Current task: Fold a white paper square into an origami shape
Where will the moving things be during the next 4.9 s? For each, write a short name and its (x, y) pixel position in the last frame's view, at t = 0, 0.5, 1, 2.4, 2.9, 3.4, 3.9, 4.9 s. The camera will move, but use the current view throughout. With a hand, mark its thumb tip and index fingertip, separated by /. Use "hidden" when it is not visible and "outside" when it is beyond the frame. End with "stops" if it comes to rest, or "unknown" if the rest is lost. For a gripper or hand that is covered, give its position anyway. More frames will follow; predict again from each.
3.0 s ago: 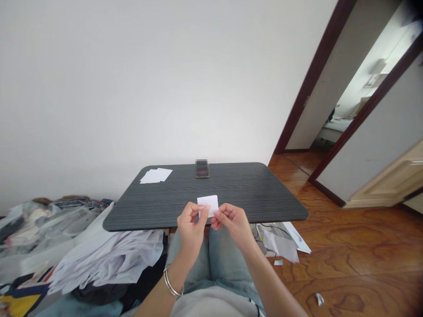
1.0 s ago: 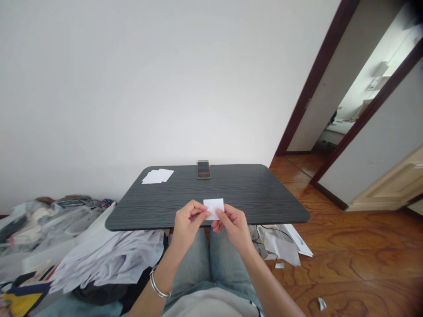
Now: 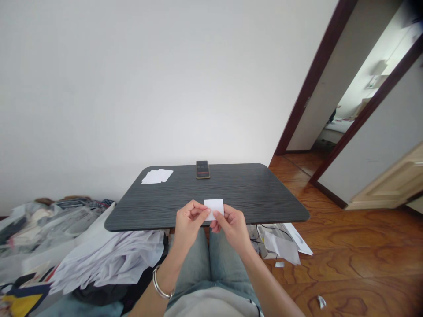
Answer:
folded white paper square: (214, 209) (214, 210) (213, 211) (206, 207) (206, 206) (207, 208) (204, 210) (204, 212)
left hand: (211, 210)/(206, 213) (212, 210)/(208, 205) (210, 211)/(206, 206) (210, 212)/(204, 198) (211, 210)/(204, 200) (212, 211)/(204, 197) (211, 215)/(202, 197) (207, 217)/(198, 194)
right hand: (213, 211)/(212, 217) (215, 211)/(211, 216) (213, 212)/(211, 218) (213, 212)/(215, 220) (213, 213)/(214, 221) (212, 212)/(214, 223) stops

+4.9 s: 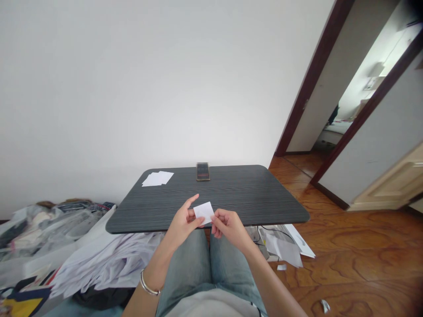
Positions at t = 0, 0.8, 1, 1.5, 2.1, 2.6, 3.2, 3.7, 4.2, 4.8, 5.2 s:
folded white paper square: (204, 213) (205, 216) (206, 216) (202, 214) (210, 216) (211, 217) stops
left hand: (207, 218)/(198, 195) (203, 220)/(196, 197) (203, 220)/(198, 197) (203, 215)/(202, 204) (208, 212)/(207, 206) (208, 215)/(213, 213) (207, 215)/(212, 213) (211, 217)/(211, 215) (210, 217)/(211, 216) (209, 216)/(209, 220) (208, 216)/(209, 220)
right hand: (210, 217)/(213, 226) (211, 220)/(214, 227) (213, 219)/(216, 226) (214, 214)/(214, 220) (214, 211)/(216, 219) (215, 210)/(217, 219) (214, 214)/(217, 216) (216, 214)/(216, 215) (216, 210)/(218, 222) (215, 213)/(215, 223) (215, 216)/(216, 223)

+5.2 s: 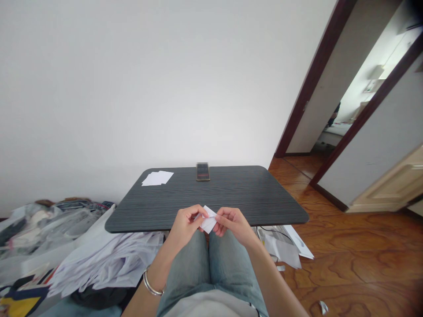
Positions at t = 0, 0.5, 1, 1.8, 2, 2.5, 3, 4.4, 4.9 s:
left hand: (208, 216)/(208, 220) (207, 215)/(210, 221) (204, 206)/(202, 211) (205, 207)/(201, 213) (205, 208)/(202, 213) (205, 208)/(202, 213) (208, 210)/(202, 213) (209, 207)/(206, 215) (200, 202)/(205, 215)

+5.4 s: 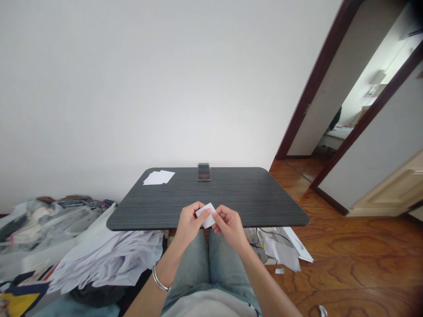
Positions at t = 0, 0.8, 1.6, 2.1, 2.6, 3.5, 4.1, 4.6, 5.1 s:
left hand: (209, 209)/(207, 216) (205, 206)/(204, 215) (214, 216)/(209, 222) (209, 217)/(204, 224) (212, 216)/(212, 222) (210, 212)/(206, 208) (208, 210)/(208, 213) stops
right hand: (212, 212)/(215, 221) (212, 212)/(214, 219) (215, 214)/(220, 222) (219, 211)/(223, 218) (219, 209)/(224, 217) (214, 216)/(217, 222) (215, 215)/(218, 221) stops

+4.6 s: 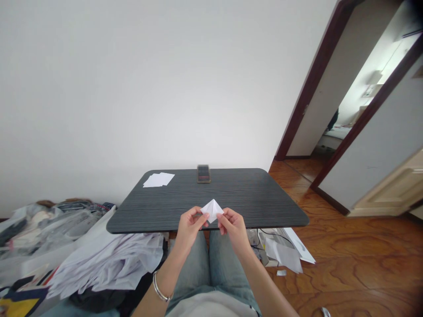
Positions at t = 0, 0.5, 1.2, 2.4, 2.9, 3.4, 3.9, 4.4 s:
left hand: (210, 213)/(208, 217) (210, 214)/(208, 216) (204, 215)/(206, 206) (210, 218)/(209, 221) (209, 216)/(209, 218) (209, 216)/(206, 220) stops

